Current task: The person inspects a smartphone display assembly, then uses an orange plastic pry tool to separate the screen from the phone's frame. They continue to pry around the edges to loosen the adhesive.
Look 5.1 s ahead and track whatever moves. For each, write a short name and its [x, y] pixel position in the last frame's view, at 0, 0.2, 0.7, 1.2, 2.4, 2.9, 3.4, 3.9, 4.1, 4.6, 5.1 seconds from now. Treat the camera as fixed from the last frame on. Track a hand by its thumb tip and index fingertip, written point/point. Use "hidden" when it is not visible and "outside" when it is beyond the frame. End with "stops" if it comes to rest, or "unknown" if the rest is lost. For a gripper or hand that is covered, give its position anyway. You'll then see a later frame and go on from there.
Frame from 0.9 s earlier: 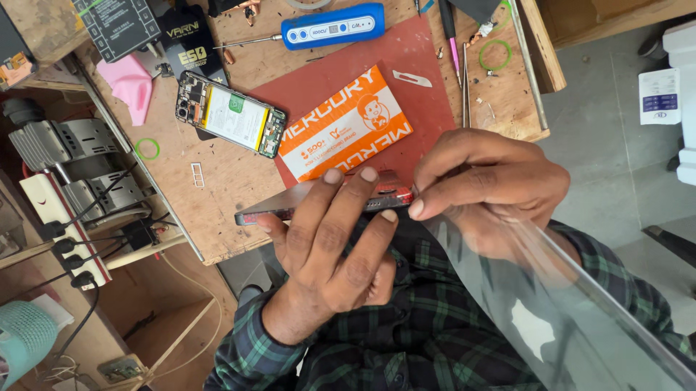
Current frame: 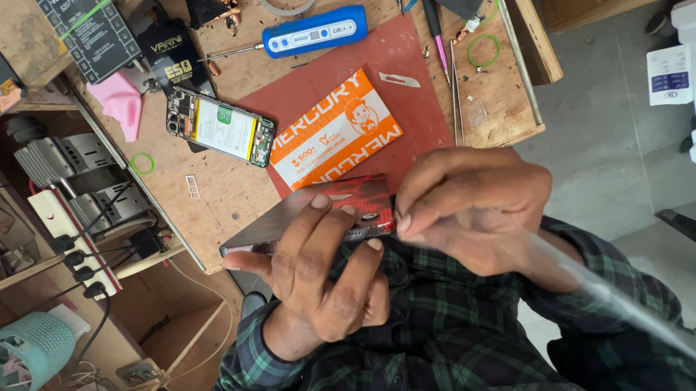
clear plastic sheet: [555, 277] [528, 311] [499, 307] [472, 320] [504, 294] [465, 321] [462, 320] stops
left hand: [373, 261]/[375, 243] [376, 263]/[376, 248] [365, 261]/[376, 244] [359, 259]/[373, 246] [363, 256]/[378, 249] [369, 265]/[379, 251] [371, 268]/[382, 255] stops
right hand: [401, 232]/[408, 221] [399, 245]/[405, 235] [402, 239]/[409, 224] [390, 245]/[402, 235] [399, 242]/[412, 229] [402, 255]/[418, 258] [397, 258]/[412, 260] [395, 260]/[408, 264] [397, 262]/[410, 265] [395, 257]/[408, 261] [395, 252]/[408, 256]

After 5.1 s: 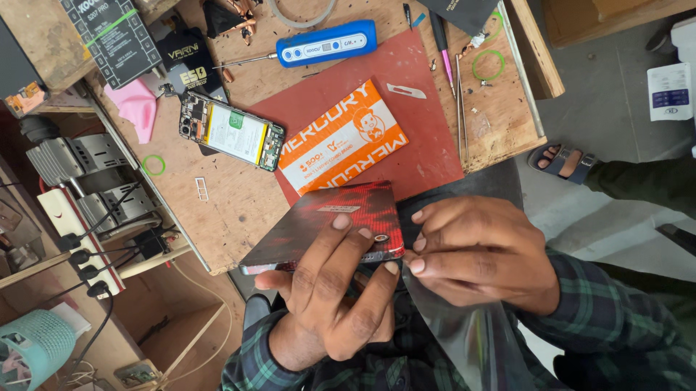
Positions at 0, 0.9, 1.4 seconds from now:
clear plastic sheet: [468, 331] [373, 141] [367, 126]
right hand: [404, 258]/[418, 262] [431, 146]/[445, 156] [377, 156]/[367, 117]

